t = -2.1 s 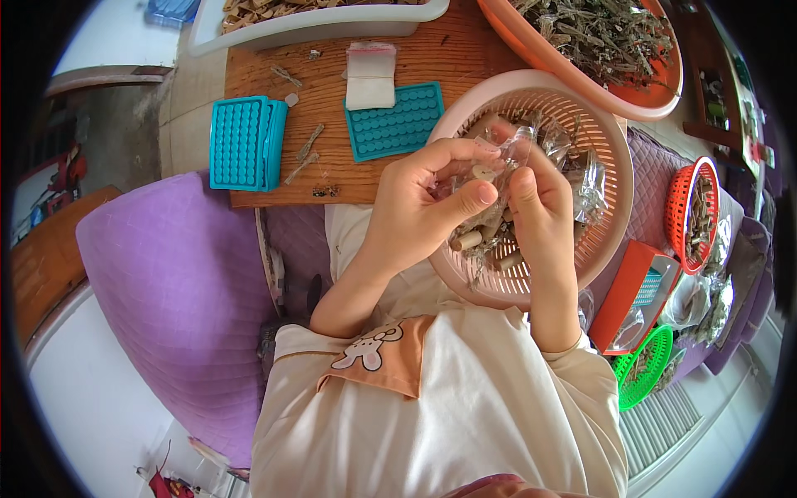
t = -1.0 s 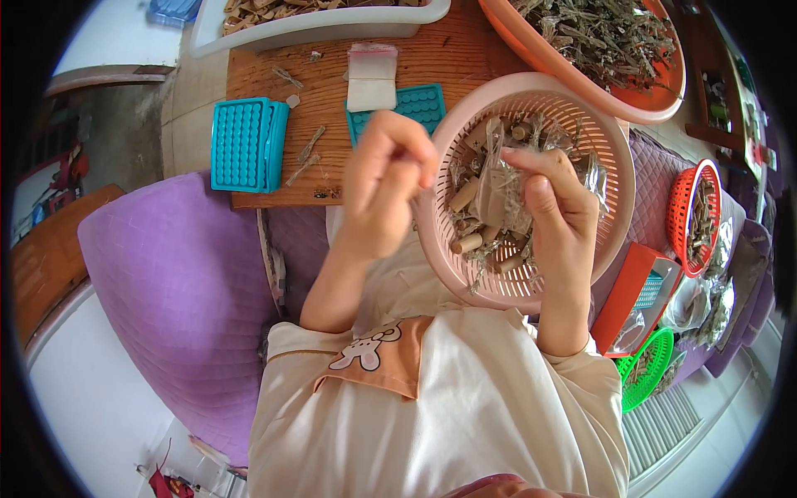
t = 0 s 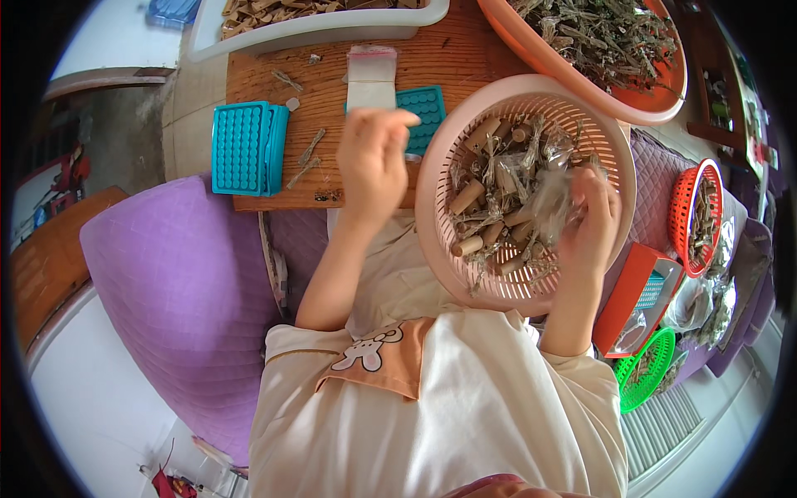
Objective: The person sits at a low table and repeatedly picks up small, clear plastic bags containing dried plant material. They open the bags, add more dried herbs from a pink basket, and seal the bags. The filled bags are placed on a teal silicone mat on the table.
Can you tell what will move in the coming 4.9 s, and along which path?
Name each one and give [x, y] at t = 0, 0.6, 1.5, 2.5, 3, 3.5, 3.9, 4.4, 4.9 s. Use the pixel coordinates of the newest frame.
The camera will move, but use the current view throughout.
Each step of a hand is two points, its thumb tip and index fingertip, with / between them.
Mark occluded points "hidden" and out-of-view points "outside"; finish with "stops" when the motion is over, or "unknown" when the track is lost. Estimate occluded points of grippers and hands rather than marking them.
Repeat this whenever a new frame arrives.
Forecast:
clear bag filled with herbs and a brown roll: [552, 205] [599, 199] stops
small clear self-seal bag: hidden [376, 76] [373, 51] [493, 174] [499, 158] [507, 192] [505, 185] [501, 176] [506, 187]
brown paper herb roll: hidden hidden hidden hidden [576, 155] [555, 164] [510, 185] [496, 185] [500, 193]
left hand: [404, 121]/[410, 121] [363, 72]/[349, 70] [358, 58]/[357, 52] [480, 170]/[473, 164] [485, 182]/[470, 151] [484, 217]/[480, 172] [489, 216]/[483, 176] [489, 194]/[484, 164] [496, 207]/[490, 175]
right hand: [584, 169]/[573, 187] [482, 209]/[474, 192] [573, 212]/[573, 187] [529, 178]/[528, 154] [578, 170]/[580, 144] [546, 189]/[570, 152] [520, 192]/[532, 156] [547, 230]/[551, 139] [547, 177]/[541, 157]

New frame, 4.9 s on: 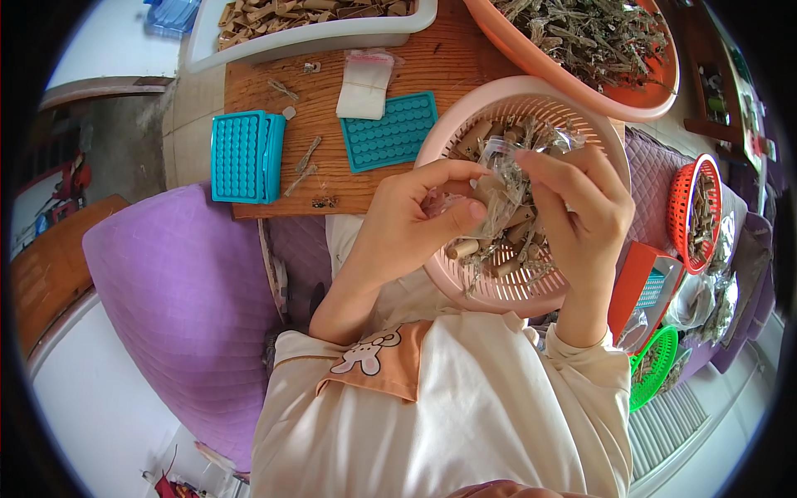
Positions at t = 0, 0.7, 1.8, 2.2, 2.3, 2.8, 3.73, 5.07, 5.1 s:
small clear self-seal bag: [496, 189] [496, 206] [479, 185] [480, 163] [481, 154] [485, 172] [486, 168] [479, 172] [479, 173]
brown paper herb roll: [489, 195] hidden hidden [478, 174] [478, 169] [480, 173] [484, 181] hidden hidden
left hand: [486, 209]/[481, 178] [498, 220]/[496, 193] [472, 183]/[472, 160] [470, 181]/[465, 154] [466, 175]/[452, 138] [477, 204]/[468, 171] [472, 186]/[463, 176] [476, 198]/[461, 178] [476, 193]/[458, 173]
right hand: [536, 178]/[528, 158] [510, 189]/[515, 160] [477, 217]/[474, 174] [473, 199]/[486, 129] [470, 199]/[485, 133] [466, 225]/[480, 168] [464, 215]/[480, 159] [458, 214]/[473, 163] [458, 213]/[470, 163]

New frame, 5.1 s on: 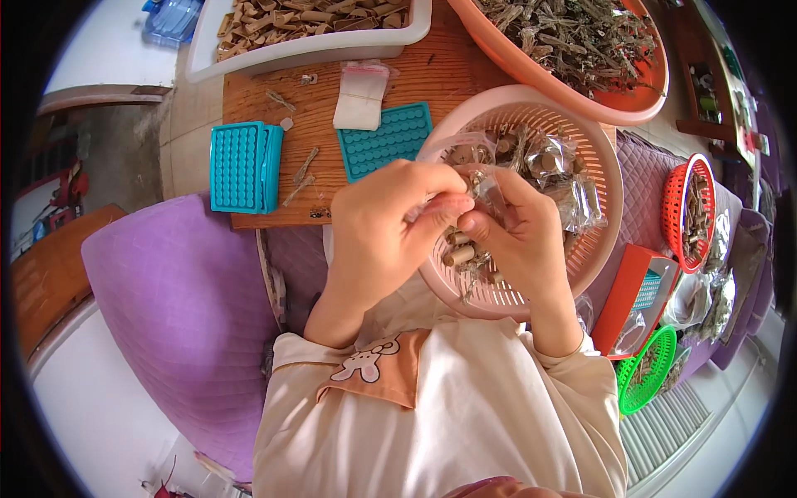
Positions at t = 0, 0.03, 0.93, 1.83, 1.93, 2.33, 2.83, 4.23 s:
small clear self-seal bag: [473, 181] [473, 181] [471, 229] [449, 217] [445, 224] [469, 199] [468, 208] [566, 183]
brown paper herb roll: hidden hidden hidden hidden hidden [471, 208] [473, 217] [566, 175]
left hand: [471, 205]/[456, 186] [471, 201]/[453, 181] [477, 210]/[469, 186] [417, 171]/[424, 160] [382, 139]/[385, 128] [433, 188]/[427, 186] [443, 164]/[440, 167] [351, 87]/[333, 88]
right hand: [454, 221]/[468, 171] [453, 221]/[465, 172] [479, 189]/[448, 179] [466, 224]/[441, 189] [466, 227]/[443, 195] [499, 181]/[473, 159] [500, 182]/[482, 171] [613, 191]/[634, 179]

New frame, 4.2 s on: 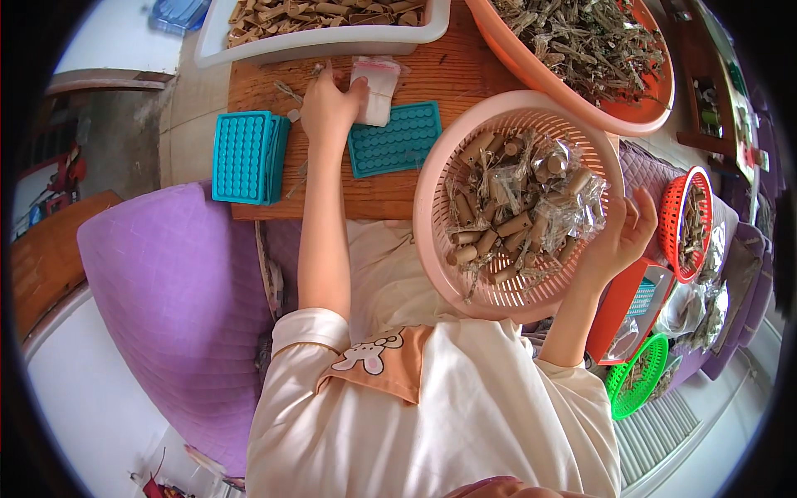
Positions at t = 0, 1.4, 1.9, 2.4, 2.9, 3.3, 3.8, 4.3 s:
small clear self-seal bag: [376, 90] [497, 214] [503, 259] [500, 260] [502, 206] [498, 230] [500, 197] [503, 192]
brown paper herb roll: hidden hidden [539, 258] [547, 232] [530, 251] [517, 202] [594, 221] [545, 199]
left hand: [362, 82]/[342, 81] [473, 214]/[484, 172] [495, 240]/[503, 232] [488, 243]/[500, 235] [473, 192]/[463, 179] [488, 212]/[484, 197] [473, 194]/[470, 184] [473, 217]/[480, 178]
right hand: [615, 199]/[636, 188] [535, 231]/[540, 204] [564, 261]/[544, 236] [575, 230]/[557, 210] [531, 264]/[539, 230] [513, 216]/[521, 185] [586, 236]/[603, 200] [541, 213]/[565, 178]

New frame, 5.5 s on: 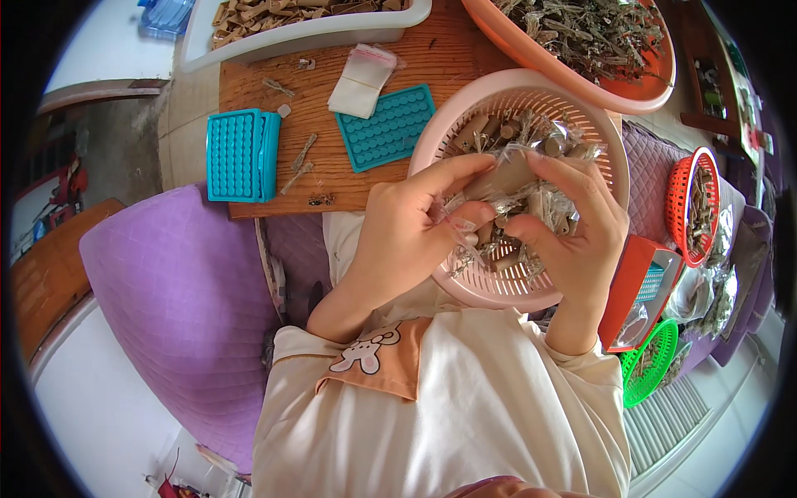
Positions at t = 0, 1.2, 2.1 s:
small clear self-seal bag: [496, 182] [480, 193] [477, 222]
brown paper herb roll: [501, 179] [484, 202] hidden
left hand: [486, 215]/[482, 163] [420, 150]/[434, 167] [387, 127]/[392, 124]
right hand: [511, 214]/[532, 164] [503, 178]/[486, 169] [493, 234]/[481, 201]

